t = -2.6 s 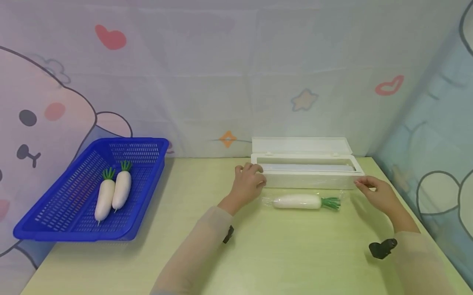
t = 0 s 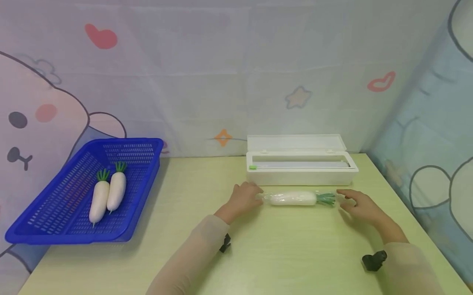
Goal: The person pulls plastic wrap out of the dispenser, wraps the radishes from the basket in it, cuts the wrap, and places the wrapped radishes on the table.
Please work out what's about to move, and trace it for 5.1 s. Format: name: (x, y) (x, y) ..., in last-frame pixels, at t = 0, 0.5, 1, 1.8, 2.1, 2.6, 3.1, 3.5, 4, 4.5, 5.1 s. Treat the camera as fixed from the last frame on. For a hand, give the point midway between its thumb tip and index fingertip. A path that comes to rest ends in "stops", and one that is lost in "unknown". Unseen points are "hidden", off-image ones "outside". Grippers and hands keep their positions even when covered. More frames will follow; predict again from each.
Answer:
white radish wrapped in plastic film: (298, 198) (297, 198) (294, 194) (274, 215) (257, 201) (200, 186) stops
left hand: (259, 194) (259, 196) (257, 188) (250, 183) (225, 186) (173, 184) (176, 185) (173, 186) (175, 184) (197, 165) (251, 145)
right hand: (330, 194) (326, 198) (327, 199) (300, 245) (293, 210) (236, 181) (233, 182) (233, 183) (234, 183) (261, 169) (332, 139)

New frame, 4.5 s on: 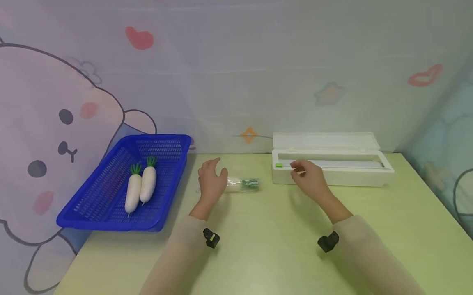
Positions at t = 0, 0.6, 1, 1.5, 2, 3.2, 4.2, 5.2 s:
clear plastic wrap sheet: hidden hidden hidden (331, 166) (332, 166) (333, 160) (334, 155) (337, 147)
left hand: (223, 162) (278, 143) (288, 160) (284, 168) (281, 165) (286, 148) (286, 138) (286, 126)
right hand: (287, 167) (366, 138) (374, 156) (369, 165) (368, 163) (371, 149) (377, 137) (382, 124)

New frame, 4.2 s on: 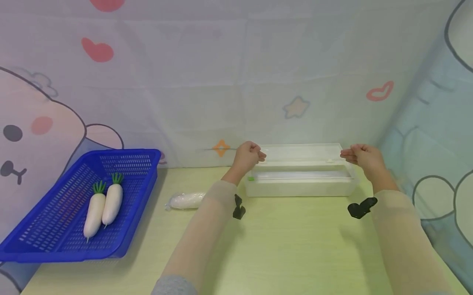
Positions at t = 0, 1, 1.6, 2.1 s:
clear plastic wrap sheet: (303, 164) (304, 157) (306, 154) (308, 152)
left hand: (257, 149) (257, 137) (260, 132) (260, 126)
right hand: (339, 146) (343, 134) (348, 127) (352, 121)

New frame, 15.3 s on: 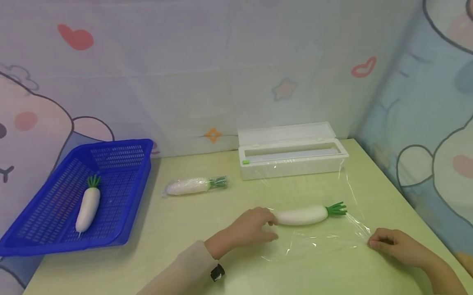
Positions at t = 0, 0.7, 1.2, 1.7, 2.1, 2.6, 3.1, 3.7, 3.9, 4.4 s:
clear plastic wrap sheet: (306, 211) (307, 212) (307, 211) (307, 208) (306, 203) stops
left hand: (273, 225) (263, 251) (265, 255) (263, 243) (261, 216) (259, 208) (256, 214) (263, 191) (281, 205) (282, 216)
right hand: (360, 239) (360, 238) (362, 233) (363, 221) (359, 200) (345, 188) (340, 200) (361, 177) (347, 179) (318, 211)

